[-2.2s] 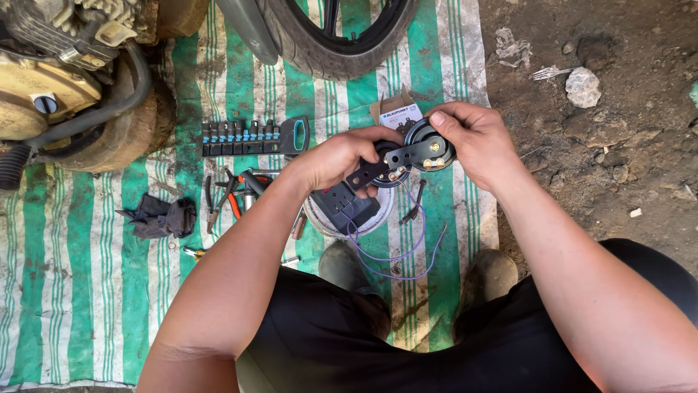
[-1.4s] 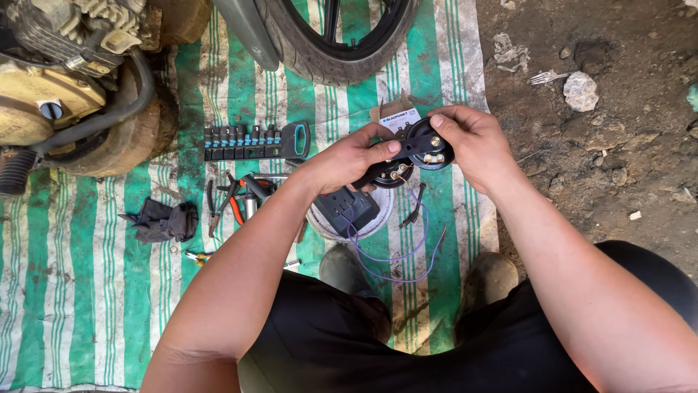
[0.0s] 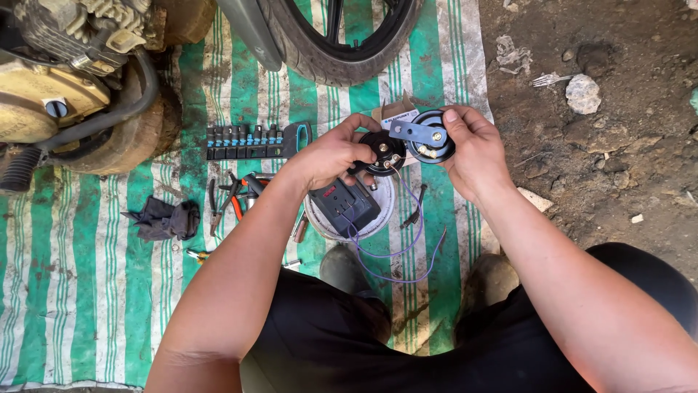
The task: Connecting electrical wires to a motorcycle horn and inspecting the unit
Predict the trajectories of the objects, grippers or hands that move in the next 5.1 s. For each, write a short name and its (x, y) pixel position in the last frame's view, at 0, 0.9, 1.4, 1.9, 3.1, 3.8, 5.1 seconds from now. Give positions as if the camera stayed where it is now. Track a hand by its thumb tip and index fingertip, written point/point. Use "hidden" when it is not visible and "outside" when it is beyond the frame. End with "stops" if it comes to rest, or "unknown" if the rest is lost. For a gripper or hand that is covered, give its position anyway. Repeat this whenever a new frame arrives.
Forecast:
black disc horn with wire attached: (383, 153) (388, 157) (392, 159) (395, 168) (386, 181) (387, 180) (391, 174)
black disc horn with metal bracket: (431, 136) (428, 140) (428, 143) (425, 145) (415, 154) (414, 152) (416, 138)
left hand: (370, 158)/(379, 128) (380, 143)/(384, 120) (384, 135)/(400, 102) (416, 120)/(403, 131) (397, 151)/(388, 149) (396, 137)/(391, 150) (396, 139)/(383, 151)
right hand: (452, 108)/(444, 109) (449, 111)/(441, 117) (447, 113)/(440, 118) (447, 117)/(438, 123) (434, 123)/(423, 128) (433, 122)/(423, 127) (431, 129)/(430, 125)

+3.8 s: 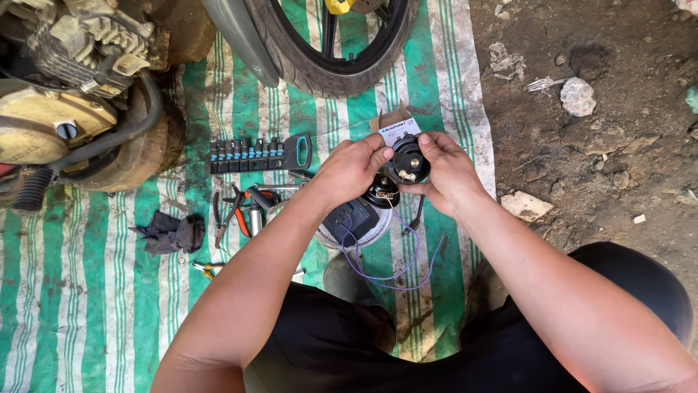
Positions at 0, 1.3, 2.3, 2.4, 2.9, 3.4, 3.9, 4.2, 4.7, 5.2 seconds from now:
black disc horn with wire attached: (382, 190) (385, 184) (374, 173) (368, 173) (360, 176) (350, 176) (366, 176) stops
black disc horn with metal bracket: (408, 162) (409, 149) (390, 127) (384, 126) (375, 132) (374, 133) (389, 135) stops
purple wire with a free bare end: (408, 288) (408, 288) (408, 288) (408, 288) (397, 283) (390, 259) (393, 265) stops
left hand: (389, 148)/(385, 161) (389, 150)/(378, 162) (370, 138)/(371, 158) (364, 137)/(367, 157) (356, 142)/(357, 157) (353, 138)/(349, 156) (372, 143)/(361, 160) stops
right hand: (425, 133)/(416, 137) (423, 139)/(422, 135) (476, 156)/(471, 160) (476, 193)/(473, 193) (421, 255)/(418, 248) (432, 193)/(428, 187) (427, 186)/(421, 184) stops

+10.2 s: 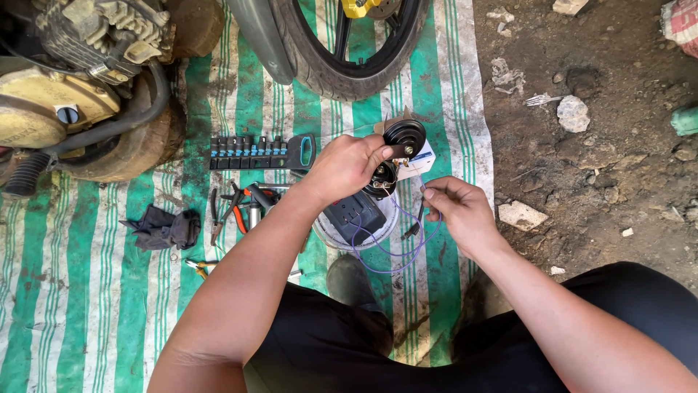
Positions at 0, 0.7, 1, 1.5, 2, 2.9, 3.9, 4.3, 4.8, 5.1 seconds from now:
black disc horn with wire attached: (378, 180) (378, 178) (378, 177) (378, 178) (379, 178) (380, 177) (380, 177) (383, 174) (384, 171) (386, 166)
black disc horn with metal bracket: (405, 140) (403, 140) (402, 138) (403, 138) (403, 140) (405, 139) (405, 138) (405, 133) (404, 129) (404, 124)
right hand: (428, 192)/(424, 189) (427, 191)/(423, 190) (427, 191)/(422, 190) (428, 192)/(422, 190) (426, 191)/(422, 190) (428, 191)/(424, 188) (429, 189)/(424, 188) (440, 183)/(439, 186) (442, 181)/(441, 184) (441, 179)/(440, 179)

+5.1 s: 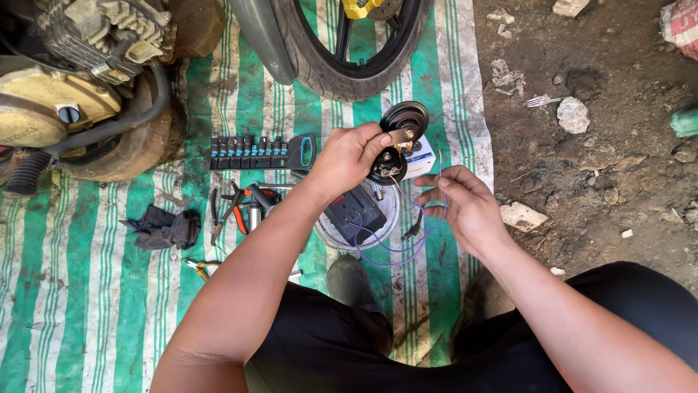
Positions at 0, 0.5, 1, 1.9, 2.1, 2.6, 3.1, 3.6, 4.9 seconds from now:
left hand: (387, 136)/(379, 152) (395, 141)/(384, 156) (397, 142)/(388, 156) (400, 141)/(389, 157) (400, 143)/(388, 158) (402, 142)/(391, 156) (402, 141)/(392, 157) (401, 141)/(390, 158) (396, 137)/(388, 152)
right hand: (442, 179)/(441, 179) (429, 187)/(424, 187) (428, 186)/(423, 187) (431, 186)/(425, 185) (431, 186)/(426, 186) (431, 186)/(426, 185) (432, 186)/(426, 185) (431, 186)/(426, 185) (425, 196)/(420, 195)

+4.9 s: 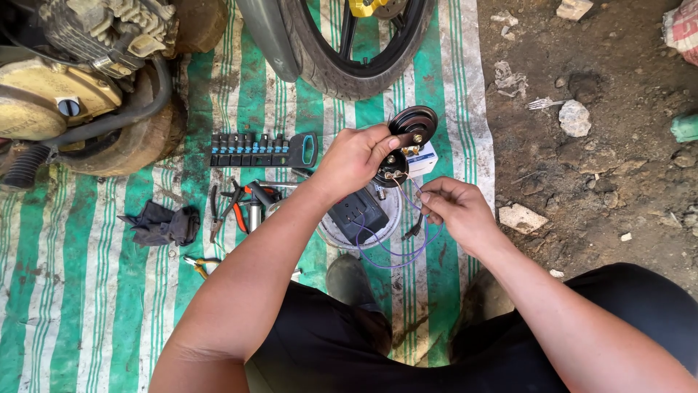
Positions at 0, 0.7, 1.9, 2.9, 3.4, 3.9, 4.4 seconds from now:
right hand: (425, 197)/(420, 196) (434, 190)/(430, 187) (427, 195)/(423, 193) (434, 188)/(430, 184) (436, 184)/(431, 182) stops

